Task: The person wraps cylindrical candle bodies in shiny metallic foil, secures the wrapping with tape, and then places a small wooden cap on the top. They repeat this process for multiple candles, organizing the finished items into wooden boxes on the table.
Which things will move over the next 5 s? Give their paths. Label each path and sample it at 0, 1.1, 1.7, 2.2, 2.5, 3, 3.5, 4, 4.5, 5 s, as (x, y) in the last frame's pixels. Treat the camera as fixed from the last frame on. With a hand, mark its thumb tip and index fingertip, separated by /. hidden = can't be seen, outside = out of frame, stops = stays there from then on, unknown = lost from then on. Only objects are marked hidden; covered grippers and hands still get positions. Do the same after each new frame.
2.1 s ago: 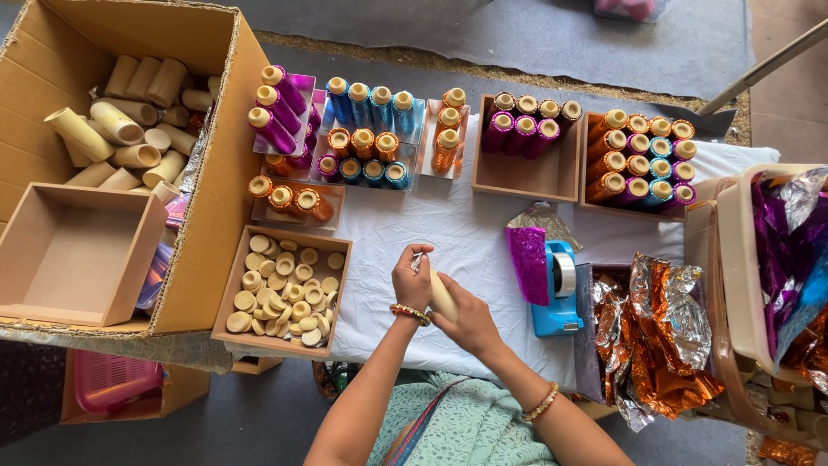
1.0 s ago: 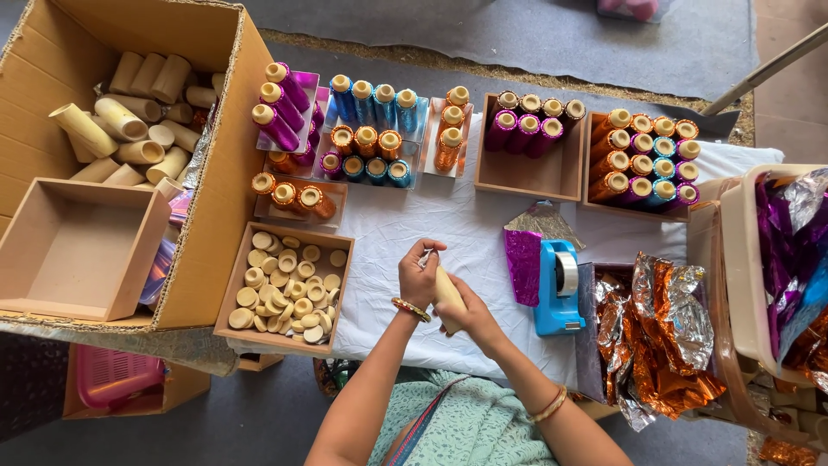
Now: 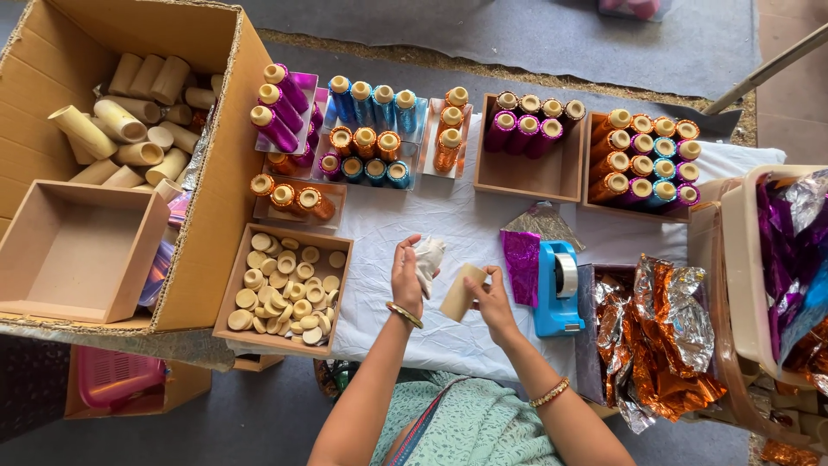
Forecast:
beige cylindrical tube: (462, 293) (456, 281) (454, 294) (453, 304) (450, 297) (449, 297) (447, 292) (452, 290) (477, 288) (457, 256)
small white cloth: (428, 260) (439, 290) (441, 275) (432, 272) (423, 265) (420, 264) (420, 261) (449, 273) (476, 282) (421, 274)
left hand: (411, 248)/(420, 237) (459, 314)/(463, 284) (443, 271)/(437, 269) (441, 261)/(440, 264) (434, 255)/(437, 256) (430, 256)/(435, 254) (433, 253)/(438, 250) (446, 264)/(455, 257) (467, 300)/(475, 261) (424, 289)/(418, 281)
right hand: (465, 279)/(474, 271) (467, 286)/(471, 272) (446, 308)/(447, 275) (445, 306)/(447, 282) (442, 308)/(443, 275) (443, 306)/(438, 284) (441, 309)/(443, 277) (443, 310)/(455, 269) (474, 275)/(475, 273) (451, 266)/(459, 252)

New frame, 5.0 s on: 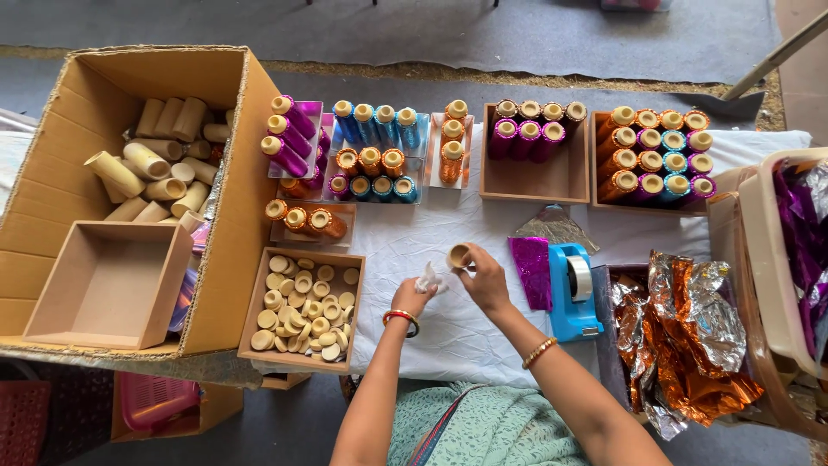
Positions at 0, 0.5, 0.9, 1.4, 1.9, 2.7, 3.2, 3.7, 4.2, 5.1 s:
small white cloth: (430, 280) (420, 286) (414, 291) (406, 297) (406, 296) (409, 294) (413, 290) (415, 290) (406, 283) (394, 292)
blue tape dispenser: (573, 293) (573, 293) (573, 293) (573, 293) (573, 293) (573, 293) (573, 293) (573, 293) (570, 286) (557, 282)
left hand: (433, 294)/(427, 287) (404, 297)/(390, 275) (399, 314)/(382, 290) (400, 307)/(380, 292) (398, 320)/(396, 313) (424, 326)/(409, 296) (415, 317)/(414, 309) (426, 319)/(429, 297) (395, 293)/(396, 273) (516, 264)/(527, 244)
right hand: (455, 270)/(461, 255) (473, 292)/(470, 276) (466, 325)/(460, 303) (420, 300)/(410, 280) (424, 306)/(414, 298) (425, 337)/(420, 292) (479, 316)/(472, 304) (501, 311)/(499, 287) (510, 291)/(528, 255) (547, 292)/(593, 250)

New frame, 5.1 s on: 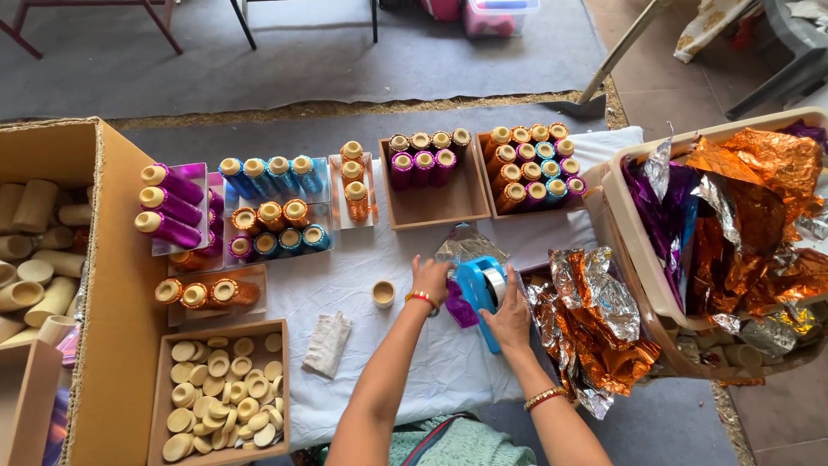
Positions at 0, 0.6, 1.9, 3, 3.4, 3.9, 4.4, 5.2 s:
beige cylindrical tube: (383, 294) (383, 294) (405, 326) (413, 328) (410, 329) (410, 331) (411, 331) (409, 323)
purple and silver foil sheet: (463, 268) (418, 329) (401, 311) (401, 306) stops
left hand: (446, 287)/(453, 266) (400, 368)/(417, 352) (391, 366)/(398, 352) (399, 333)/(393, 332) (410, 341)/(416, 329) (410, 340)/(418, 321) (409, 334)/(416, 318) (411, 332)/(407, 311)
right hand: (478, 311)/(510, 264) (468, 297)/(489, 254) (419, 347)/(402, 316) (430, 330)/(429, 321) (431, 321)/(431, 316) (430, 329)/(425, 312) (436, 307)/(417, 287) (426, 334)/(420, 313)

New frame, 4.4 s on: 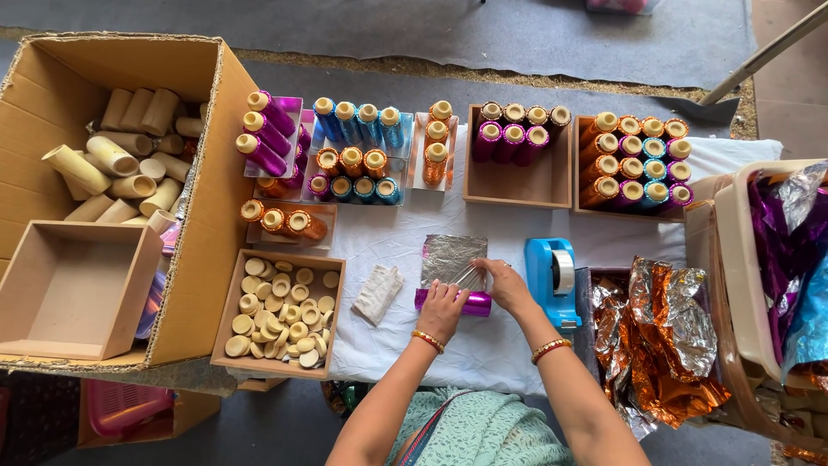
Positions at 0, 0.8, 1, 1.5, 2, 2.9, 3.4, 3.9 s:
purple and silver foil sheet: (454, 276) (450, 273) (450, 275) (452, 282) (456, 283) (461, 288) stops
left hand: (456, 304)/(465, 290) (457, 303)/(458, 282) (459, 302)/(457, 282) (458, 300)/(454, 284) (447, 273)/(446, 252) (449, 282)/(455, 282) (456, 302)/(458, 289) (449, 300)/(456, 284)
right hand: (487, 285)/(473, 261) (473, 308)/(471, 286) (473, 300)/(471, 282) (471, 312)/(470, 284) (470, 306)/(470, 284) (470, 304)/(474, 272) (472, 309)/(466, 270) (472, 299)/(464, 282)

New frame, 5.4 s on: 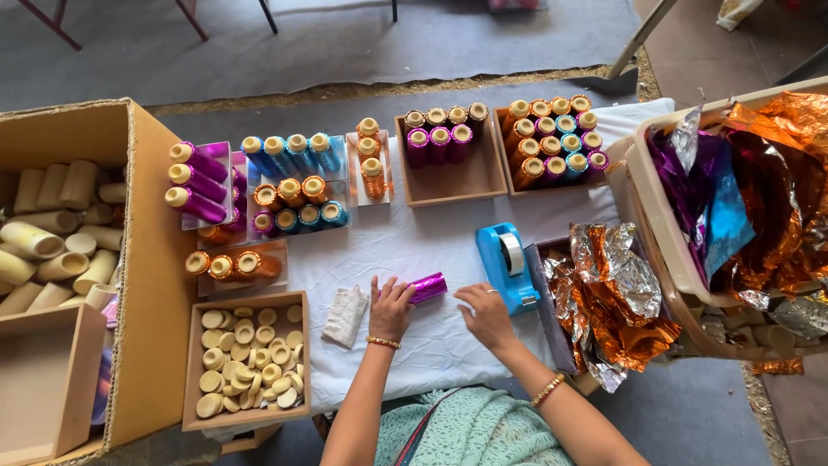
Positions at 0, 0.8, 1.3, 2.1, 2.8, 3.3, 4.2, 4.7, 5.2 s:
right hand: (459, 307)/(455, 293) (525, 292)/(525, 288) (528, 302)/(536, 283) (529, 307)/(546, 294) (432, 285)/(429, 269) (437, 298)/(443, 272) (404, 307)/(400, 304) (403, 306)/(393, 289) (409, 313)/(402, 306)

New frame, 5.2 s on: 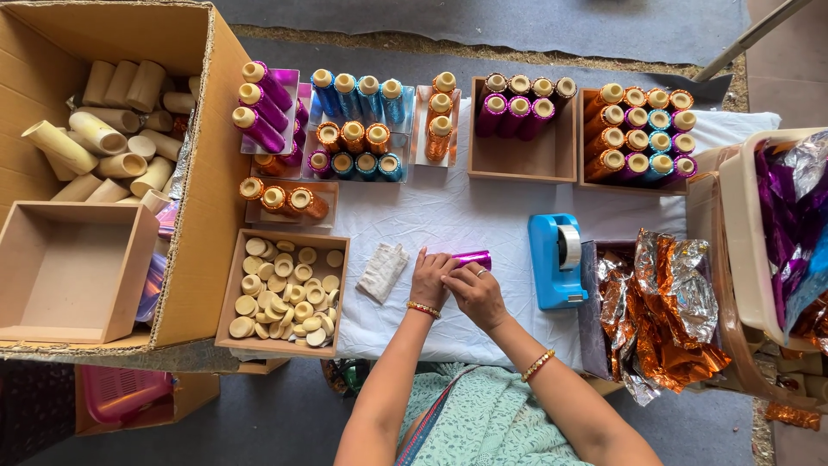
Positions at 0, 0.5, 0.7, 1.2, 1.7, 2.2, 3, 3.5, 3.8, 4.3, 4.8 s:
right hand: (448, 284)/(444, 276) (449, 277)/(449, 269) (471, 258)/(473, 254) (470, 262)/(472, 260) (472, 265)/(473, 262) (472, 265)/(474, 262) (474, 283)/(467, 259) (477, 297)/(474, 275) (487, 288)/(488, 257) (464, 282)/(457, 259) (467, 272)/(470, 245)

